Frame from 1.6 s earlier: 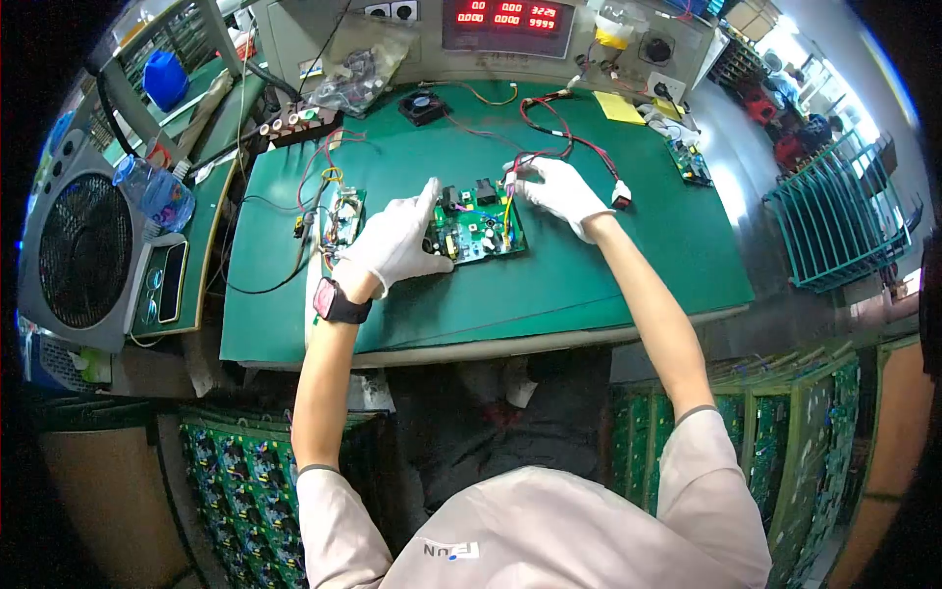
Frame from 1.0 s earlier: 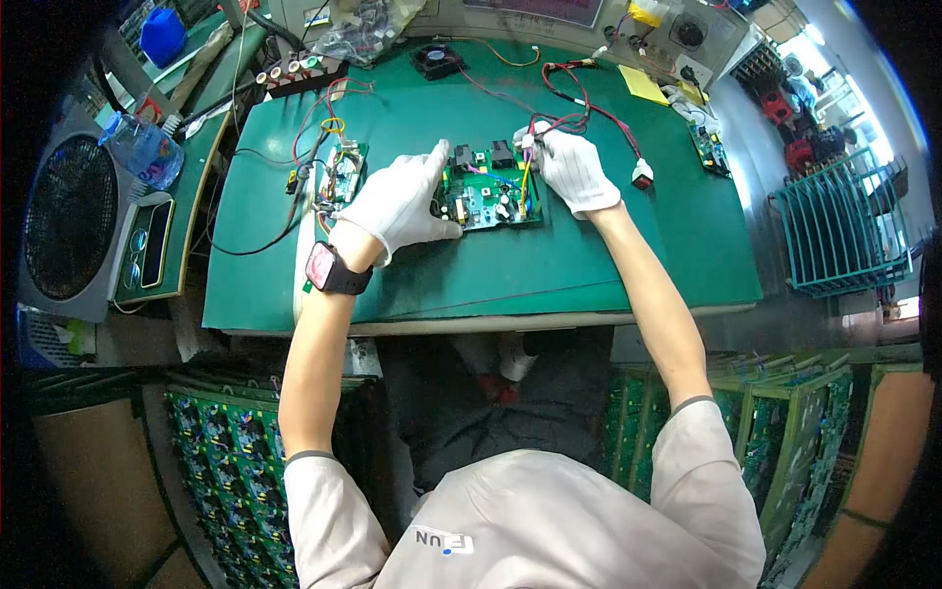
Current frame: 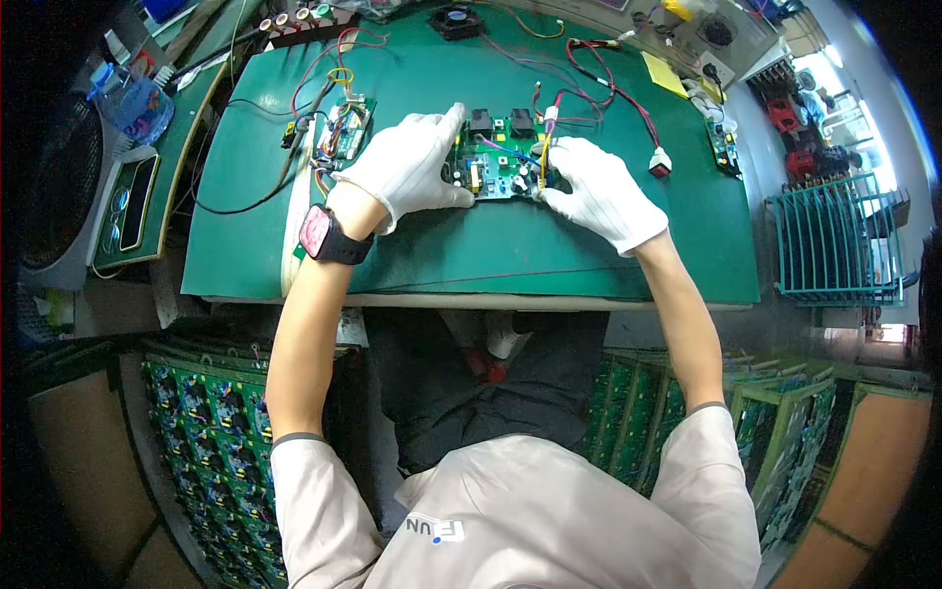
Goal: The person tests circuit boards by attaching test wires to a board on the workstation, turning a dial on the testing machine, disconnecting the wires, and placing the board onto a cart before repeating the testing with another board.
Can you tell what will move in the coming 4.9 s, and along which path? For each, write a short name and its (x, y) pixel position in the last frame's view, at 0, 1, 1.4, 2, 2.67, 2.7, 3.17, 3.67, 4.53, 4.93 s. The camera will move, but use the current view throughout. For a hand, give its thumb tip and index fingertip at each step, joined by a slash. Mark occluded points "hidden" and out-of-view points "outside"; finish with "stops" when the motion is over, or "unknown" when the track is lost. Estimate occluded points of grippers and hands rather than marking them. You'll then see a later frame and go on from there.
green circuit board with black relays: (499, 158) (505, 156) (507, 157) (483, 159) (477, 162) (478, 161) (492, 162) (508, 160) (593, 191) (470, 406)
red and yellow test wire harness: (559, 103) (579, 82) (614, 62) (586, 104) stops
grey display cable with white plug: hidden hidden hidden hidden hidden hidden (434, 150) (440, 130) (404, 147) (404, 147)
left hand: (462, 196)/(458, 103) (462, 196)/(460, 108) (456, 196)/(458, 107) (450, 201)/(448, 112) (454, 201)/(453, 126) (453, 201)/(454, 128) (415, 163)/(423, 134) (439, 187)/(444, 144) (482, 292)/(465, 255) (434, 426)/(441, 402)
right hand: (539, 192)/(548, 160) (549, 157)/(550, 137) (613, 128)/(627, 112) (446, 169)/(454, 162) (449, 169)/(457, 161) (447, 169)/(455, 159) (513, 209)/(484, 109) (588, 156)/(574, 150) (662, 203)/(651, 176) (535, 351)/(531, 353)

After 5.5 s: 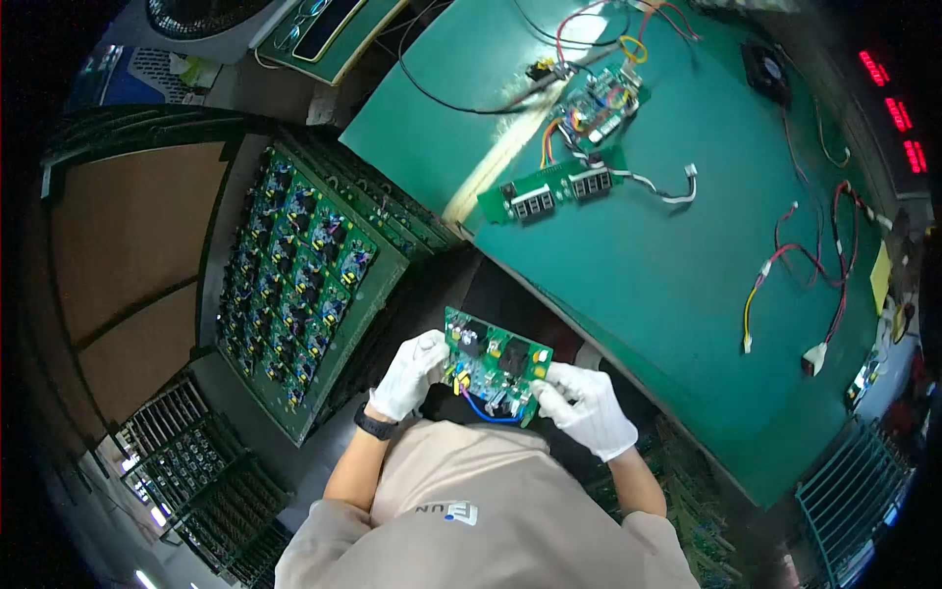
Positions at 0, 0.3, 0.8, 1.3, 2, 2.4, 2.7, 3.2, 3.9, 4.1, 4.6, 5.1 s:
green circuit board with black relays: (495, 367) (457, 372) (323, 409) (268, 386) (267, 383) (266, 384) (267, 382) (267, 381) (267, 381) (267, 381) (267, 382) hidden
left hand: (448, 346)/(451, 356) (419, 366)/(429, 369) (311, 423)/(309, 413) (256, 399)/(258, 391) (264, 401)/(256, 392) (275, 396)/(259, 389) stops
right hand: (535, 387)/(532, 372) (487, 384)/(484, 374) (368, 407)/(360, 375) (420, 369)/(420, 350) (427, 355)/(431, 340) (429, 343)/(435, 336) (435, 335)/(441, 328) (434, 331)/(442, 325) (430, 331)/(437, 324) (432, 331)/(440, 324) (428, 331)/(434, 323) (459, 373)/(463, 356)

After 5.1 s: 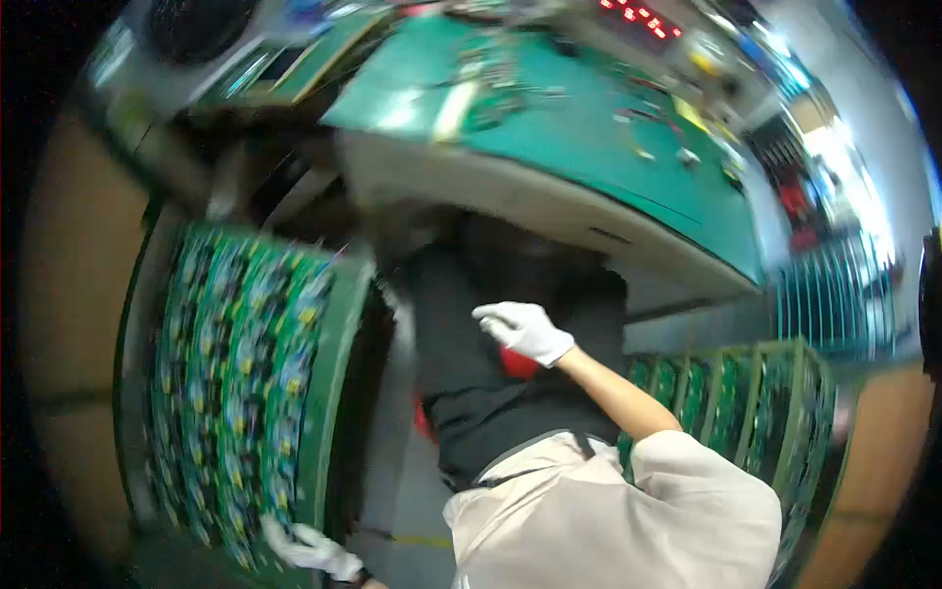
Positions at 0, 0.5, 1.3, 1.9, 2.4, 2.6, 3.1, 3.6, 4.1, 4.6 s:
green circuit board with black relays: (733, 168) (733, 168) (739, 161) (662, 158) (624, 148) (624, 138) (638, 157) (611, 138) (617, 143) (636, 138)
red and yellow test wire harness: (648, 118) (648, 118) (648, 118) (648, 118) (648, 118) (648, 118) (648, 118) (640, 111) (667, 106) (662, 117)
left hand: (296, 522)/(269, 516) (622, 185)/(635, 161) (605, 171)/(603, 146) (652, 153)/(636, 143) (612, 134)/(605, 130) (622, 147)/(601, 128) (616, 132)/(605, 135) (605, 122)/(586, 117) (609, 137)/(581, 125) (639, 154)/(647, 131)
right hand: (486, 328)/(478, 316) (718, 256)/(717, 249) (734, 175)/(739, 168) (658, 197)/(663, 167) (679, 199)/(680, 174) (670, 178)/(648, 169) (657, 141)/(637, 128) (650, 143)/(648, 147) (674, 135)/(657, 131) (657, 159)/(650, 149)

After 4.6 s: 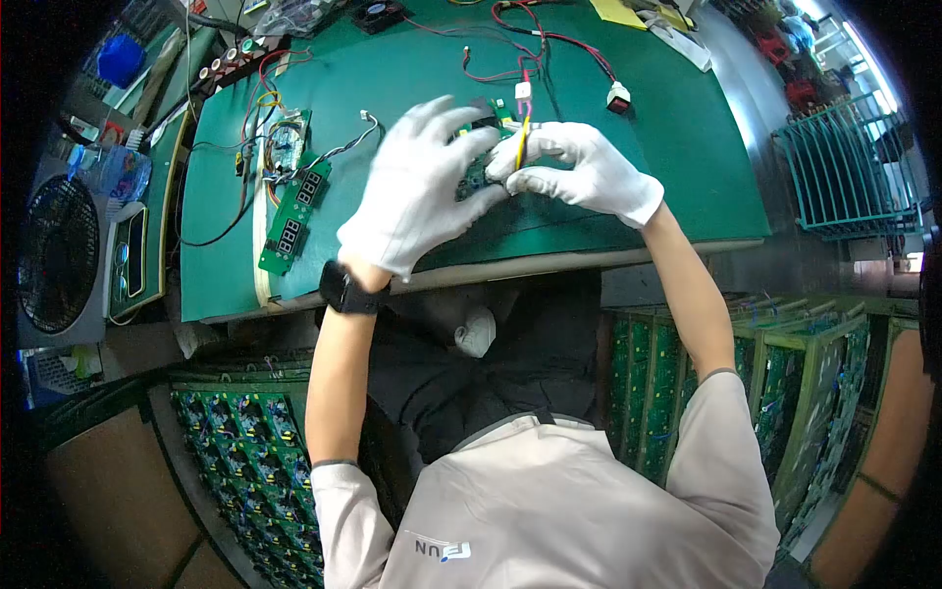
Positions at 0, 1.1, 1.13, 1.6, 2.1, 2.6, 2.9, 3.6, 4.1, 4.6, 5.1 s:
green circuit board with black relays: (478, 150) (479, 155) (479, 156) (479, 156) (476, 158) (477, 159) (476, 154) (478, 157) (481, 152) (486, 136) (489, 131)
red and yellow test wire harness: (527, 71) (535, 73) (537, 72) (541, 77) (540, 74) (552, 79) (552, 80) (535, 75) (536, 83) (514, 66) (514, 53)
left hand: (490, 180)/(489, 133) (495, 186)/(484, 111) (494, 185)/(482, 109) (495, 183)/(477, 105) (494, 180)/(472, 106) (489, 178)/(467, 108) (486, 174)/(472, 103) (488, 171)/(475, 105) (485, 178)/(477, 99) stops
right hand: (515, 187)/(497, 171) (517, 170)/(514, 150) (518, 171)/(515, 151) (515, 168)/(515, 152) (512, 169)/(517, 155) (516, 167)/(520, 154) (513, 169)/(516, 153) (524, 173)/(524, 151) (517, 178)/(523, 154) (509, 83)/(497, 62) (544, 64)/(534, 61)

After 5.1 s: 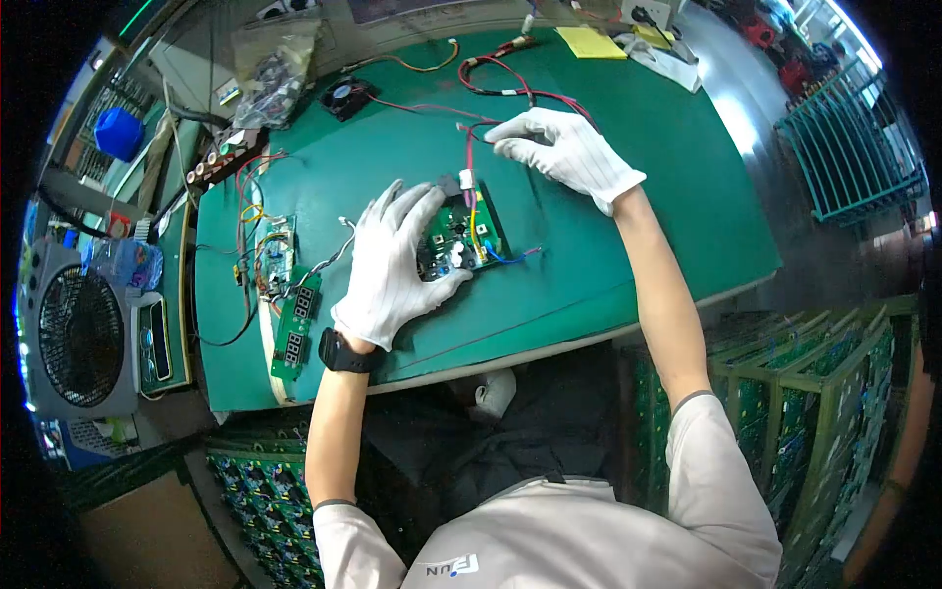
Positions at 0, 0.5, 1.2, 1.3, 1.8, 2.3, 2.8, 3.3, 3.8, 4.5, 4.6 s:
green circuit board with black relays: (459, 233) (462, 233) (463, 232) (463, 231) (464, 230) (466, 234) (462, 234) (457, 235) (434, 245) (419, 246) (418, 246)
right hand: (506, 145)/(497, 140) (509, 158)/(507, 150) (506, 163)/(505, 157) (508, 164)/(509, 160) (510, 161)/(512, 158) (490, 171)/(489, 158) (477, 170)/(486, 157) (476, 171)/(481, 159) (510, 239)/(519, 185) (462, 275)/(469, 231) (460, 273)/(466, 229)

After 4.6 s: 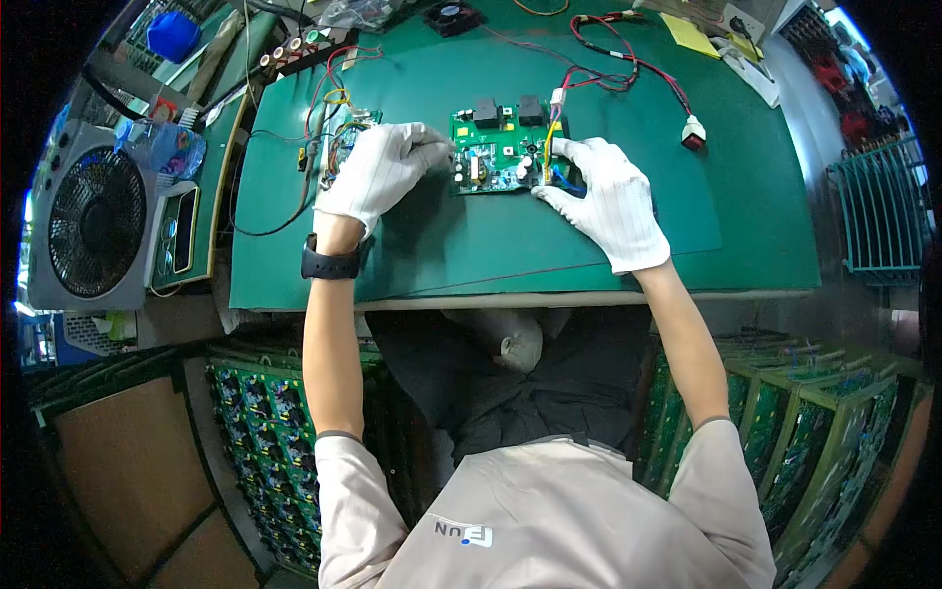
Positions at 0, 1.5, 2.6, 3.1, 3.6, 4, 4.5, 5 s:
grey display cable with white plug: (437, 149) (428, 155) (432, 158) (426, 163) (420, 168) stops
left hand: (440, 149)/(438, 144) (439, 163)/(438, 152) (441, 164)/(436, 156) (425, 155)/(427, 116) (721, 232)/(736, 185) (695, 233)/(699, 207) (689, 230)/(689, 194) (680, 200)/(683, 188)
right hand: (540, 190)/(556, 148) (536, 188)/(549, 142) (620, 102)/(626, 70) (676, 141)/(671, 132) (640, 196)/(635, 158) (618, 235)/(621, 178) (671, 287)/(665, 258) (674, 241)/(676, 211)

